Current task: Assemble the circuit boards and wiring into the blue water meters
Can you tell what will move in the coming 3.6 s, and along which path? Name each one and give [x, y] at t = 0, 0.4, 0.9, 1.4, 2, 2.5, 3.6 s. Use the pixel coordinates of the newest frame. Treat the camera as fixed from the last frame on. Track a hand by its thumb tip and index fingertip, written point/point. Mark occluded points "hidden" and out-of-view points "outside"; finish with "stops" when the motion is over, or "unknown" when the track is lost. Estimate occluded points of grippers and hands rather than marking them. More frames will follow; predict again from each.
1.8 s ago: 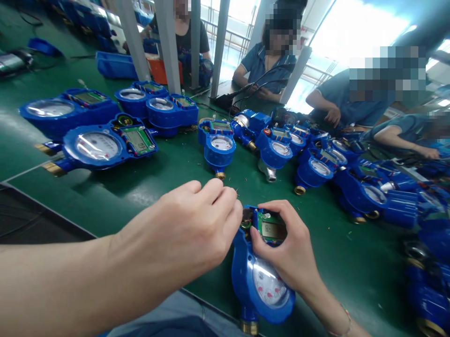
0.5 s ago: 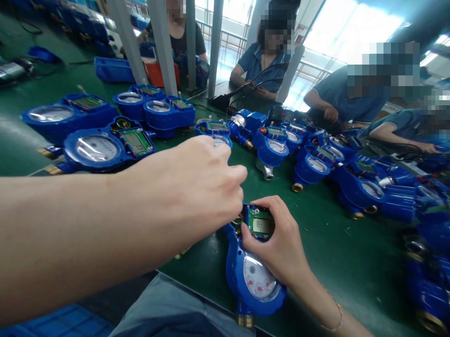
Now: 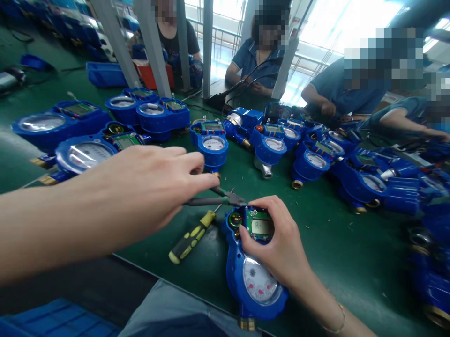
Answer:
blue water meter body: [255, 263] [257, 263] [256, 262] [257, 265] [248, 263] [260, 279] [255, 266]
black cutting pliers: [217, 198] [193, 201] [185, 203] stops
LCD circuit board in blue tray: [261, 224] [260, 223] [261, 229] [261, 232] [259, 232] [259, 233] [253, 233]
left hand: [183, 189]/[215, 186] [205, 210]/[209, 194] [235, 229]/[229, 223] [235, 230]/[228, 233] [226, 266]/[242, 230] [229, 236]/[239, 228] [225, 232]/[238, 228]
right hand: [246, 224]/[248, 209] [244, 225]/[250, 209] [240, 239]/[251, 212] [246, 240]/[251, 218] [246, 239]/[246, 215] [242, 241]/[247, 218] [257, 216]/[244, 213]

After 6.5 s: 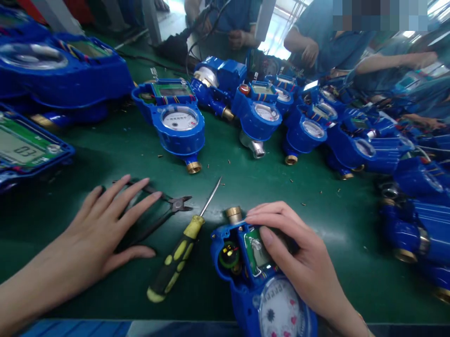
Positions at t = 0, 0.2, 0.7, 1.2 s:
blue water meter body: [267, 286] [271, 303] outside [269, 298]
black cutting pliers: [160, 208] [160, 208] [121, 235] [215, 272]
LCD circuit board in blue tray: [258, 250] [256, 251] [275, 270] [275, 270]
right hand: [262, 228]/[246, 224] [263, 230]/[246, 226] outside outside

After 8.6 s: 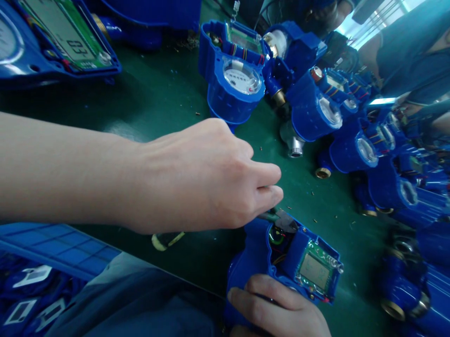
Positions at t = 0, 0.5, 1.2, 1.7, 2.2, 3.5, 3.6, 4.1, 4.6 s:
blue water meter body: hidden hidden [263, 266] outside [299, 333] [306, 321] [302, 318] [304, 288] [300, 281]
black cutting pliers: [273, 215] [271, 220] [203, 162] [242, 208] [242, 208] hidden hidden hidden hidden
LCD circuit board in blue tray: [315, 268] [321, 270] [317, 277] [317, 277] [312, 294] [354, 289] [355, 303] [352, 261] [336, 232]
left hand: [248, 182]/[256, 196] [243, 190]/[266, 199] [199, 158]/[212, 151] [241, 223]/[245, 176] [295, 266]/[311, 236] [350, 300]/[358, 249] [346, 308]/[367, 257] [381, 274]/[360, 224] [385, 237]/[343, 201]

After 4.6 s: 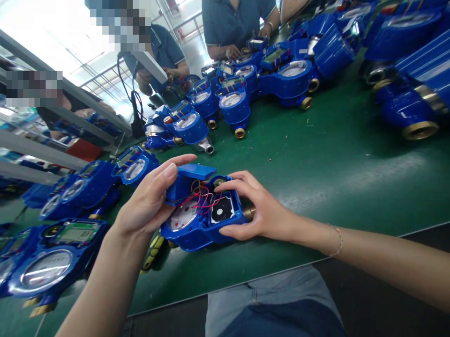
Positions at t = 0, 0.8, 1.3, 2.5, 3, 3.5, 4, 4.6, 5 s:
blue water meter body: [204, 221] [200, 220] [199, 228] [200, 227] [200, 232] stops
LCD circuit board in blue tray: [188, 180] [185, 180] [177, 190] [174, 183] [176, 183] [172, 187] [170, 188] [165, 198] [165, 200]
left hand: [180, 163]/[195, 158] [174, 161]/[192, 156] [157, 179]/[180, 159] [153, 165]/[181, 158] [151, 163]/[182, 158] [145, 166]/[179, 160] [149, 167]/[176, 159] [128, 187]/[171, 166] [117, 192]/[171, 168]
right hand: [222, 234]/[216, 191] [220, 239]/[215, 186] [222, 250]/[199, 194] [222, 242]/[194, 217] [215, 213]/[206, 199] [197, 195]/[197, 196] [191, 191]/[199, 193] [225, 168]/[219, 165] [223, 182]/[219, 186]

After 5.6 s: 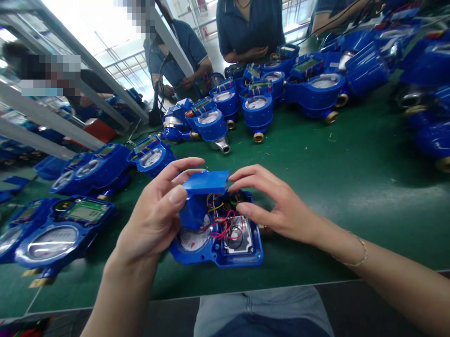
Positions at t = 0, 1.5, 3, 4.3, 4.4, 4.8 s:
LCD circuit board in blue tray: [202, 192] [226, 174] stops
left hand: [191, 183]/[203, 161] [209, 167]/[211, 155] stops
right hand: [234, 212]/[230, 194] [226, 204]/[232, 201] [229, 203]/[233, 201] [229, 205]/[234, 206] stops

